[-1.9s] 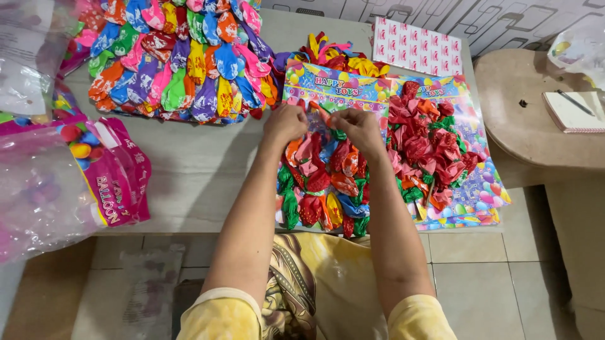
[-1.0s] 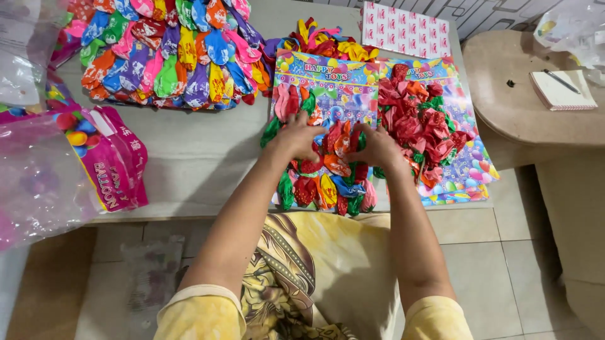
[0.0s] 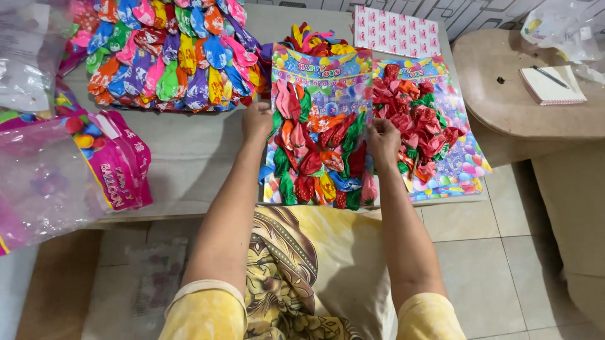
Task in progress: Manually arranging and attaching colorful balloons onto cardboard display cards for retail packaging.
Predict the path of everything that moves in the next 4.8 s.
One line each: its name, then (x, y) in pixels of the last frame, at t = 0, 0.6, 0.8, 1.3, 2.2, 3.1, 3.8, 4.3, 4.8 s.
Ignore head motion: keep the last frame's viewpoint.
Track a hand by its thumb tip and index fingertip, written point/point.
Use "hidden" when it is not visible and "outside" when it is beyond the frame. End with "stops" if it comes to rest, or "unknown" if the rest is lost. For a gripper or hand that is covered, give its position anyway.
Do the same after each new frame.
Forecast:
Happy Toys display card with balloons: (320, 127) (336, 31) (327, 41) (326, 82) (312, 111) (308, 111) stops
red dotted balloon: hidden hidden hidden hidden hidden (423, 119) (411, 118) (346, 88) (318, 79)
left hand: (269, 112)/(268, 108) (248, 28)/(256, 27) (245, 33)/(252, 30) (264, 70)/(265, 70) (315, 108)/(317, 87) (360, 136)/(368, 126) (350, 128)/(357, 117) (309, 95)/(312, 82) (301, 80)/(303, 69)
right hand: (365, 126)/(369, 122) (410, 48)/(411, 51) (401, 56)/(402, 59) (376, 92)/(378, 88) (365, 115)/(362, 105) (420, 135)/(423, 130) (425, 100)/(423, 110) (334, 86)/(339, 79) (313, 79)/(315, 70)

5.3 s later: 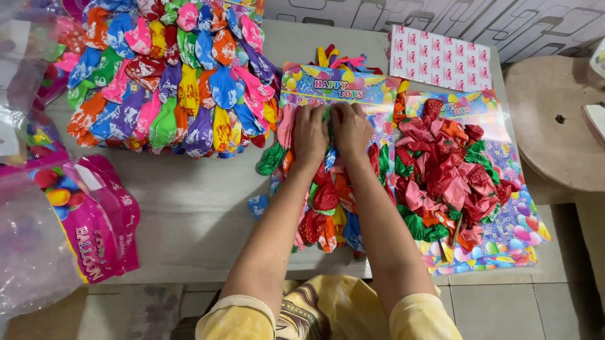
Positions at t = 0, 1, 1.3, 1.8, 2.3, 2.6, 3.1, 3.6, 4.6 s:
left hand: (326, 122)/(326, 106) (326, 122)/(331, 113) (323, 122)/(331, 113) (324, 127)/(332, 116) (321, 122)/(334, 115) (322, 124)/(333, 115) (318, 118)/(330, 115) (320, 97)/(326, 64) (334, 90)/(326, 81)
right hand: (332, 112)/(336, 109) (331, 117)/(332, 107) (334, 125)/(335, 107) (343, 119)/(341, 105) (340, 123)/(341, 105) (345, 124)/(343, 103) (329, 118)/(332, 108) (334, 116)/(332, 112) (338, 120)/(338, 116)

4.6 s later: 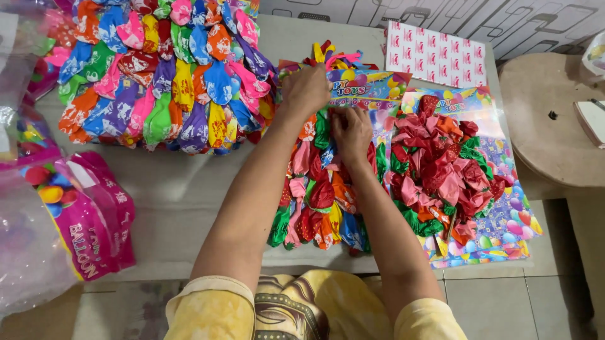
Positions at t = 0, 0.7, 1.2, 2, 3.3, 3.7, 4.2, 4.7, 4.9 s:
Happy Toys display card with balloons: (331, 161) (335, 163) (340, 169) (332, 166) stops
red dotted balloon: (337, 119) (344, 122) (350, 133) (329, 135) stops
pink balloon: hidden hidden hidden hidden (402, 143) (353, 137) (354, 123) (355, 117) (352, 117)
left hand: (330, 86)/(322, 76) (333, 85)/(324, 78) (332, 107)/(333, 83) (342, 157)/(340, 130) (358, 143)/(358, 129) (347, 125)/(345, 119) (327, 86)/(328, 54) (328, 80)/(323, 80) (337, 81)/(329, 79)
right hand: (334, 115)/(334, 112) (332, 126)/(341, 117) (361, 145)/(361, 133) (366, 168)/(362, 158) (395, 152)/(393, 147) (350, 150)/(359, 130) (363, 125)/(351, 120) (343, 123)/(345, 122) (343, 119)/(345, 121)

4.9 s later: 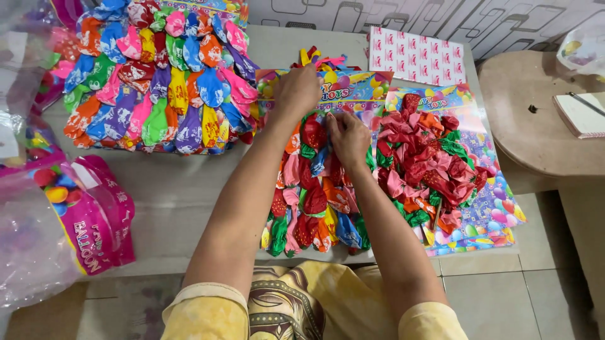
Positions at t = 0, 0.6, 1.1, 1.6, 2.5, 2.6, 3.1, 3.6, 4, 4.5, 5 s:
pink balloon: (337, 114) (334, 114) (335, 120) (333, 121) (329, 134) stops
green balloon: hidden hidden hidden hidden hidden hidden hidden hidden hidden (427, 178) (451, 170)
left hand: (321, 82)/(313, 80) (323, 84)/(316, 88) (324, 86)/(315, 89) (322, 86)/(314, 89) (328, 162)/(330, 140) (329, 162)/(328, 144) (374, 165)/(385, 149) (377, 178)/(386, 165) (384, 181)/(389, 169) (397, 177)/(413, 166) (399, 176)/(413, 163)
right hand: (329, 117)/(331, 119) (329, 115)/(334, 113) (329, 115)/(334, 116) (327, 116)/(334, 112) (346, 169)/(343, 158) (348, 175)/(347, 164) (430, 172)/(430, 161) (432, 176)/(448, 163) (438, 176)/(459, 163) (436, 186)/(437, 174) (465, 174)/(465, 173)

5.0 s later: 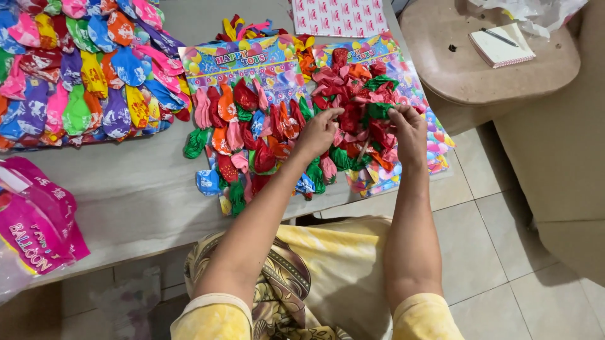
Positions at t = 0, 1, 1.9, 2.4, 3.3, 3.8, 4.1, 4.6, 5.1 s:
green balloon: (378, 110) (383, 118) (351, 107) (330, 114) (279, 79) (279, 80) (287, 81) (281, 85) (279, 87)
left hand: (335, 126)/(345, 111) (334, 125)/(342, 109) (329, 113)/(330, 103) (315, 105)/(306, 100) (253, 64)/(246, 47) (249, 56)/(238, 41) (256, 55)/(248, 53) (258, 49)/(251, 49) (262, 53)/(255, 53)
right hand: (390, 111)/(390, 110) (378, 126)/(395, 105) (350, 111)/(354, 108) (337, 122)/(339, 115) (278, 81)/(281, 76) (280, 83)/(281, 77) (279, 84)/(283, 78) (271, 81)/(274, 77) (267, 83)/(272, 84)

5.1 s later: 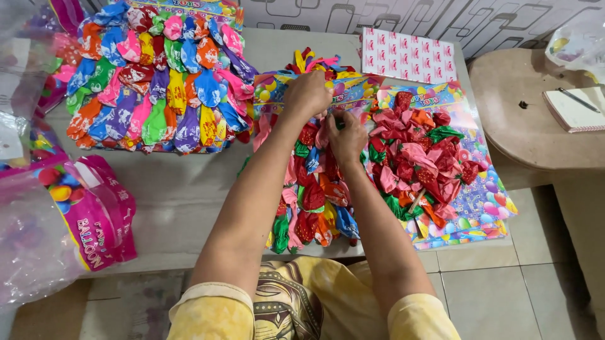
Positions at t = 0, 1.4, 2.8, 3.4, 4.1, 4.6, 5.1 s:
green balloon: (339, 122) (333, 119) (333, 134) stops
dark red balloon: hidden hidden hidden (457, 148) (424, 169) (394, 141) (407, 156)
left hand: (332, 90)/(323, 87) (329, 97)/(323, 91) (383, 176)/(401, 159) (386, 172)/(396, 155) (413, 164)/(413, 156) (392, 147)/(387, 145) (401, 145)/(392, 151)
right hand: (328, 116)/(332, 117) (327, 117)/(328, 116) (445, 171)/(470, 155) (441, 154)/(450, 151) (426, 173)/(429, 180) (439, 165)/(441, 170) (420, 157)/(420, 155)

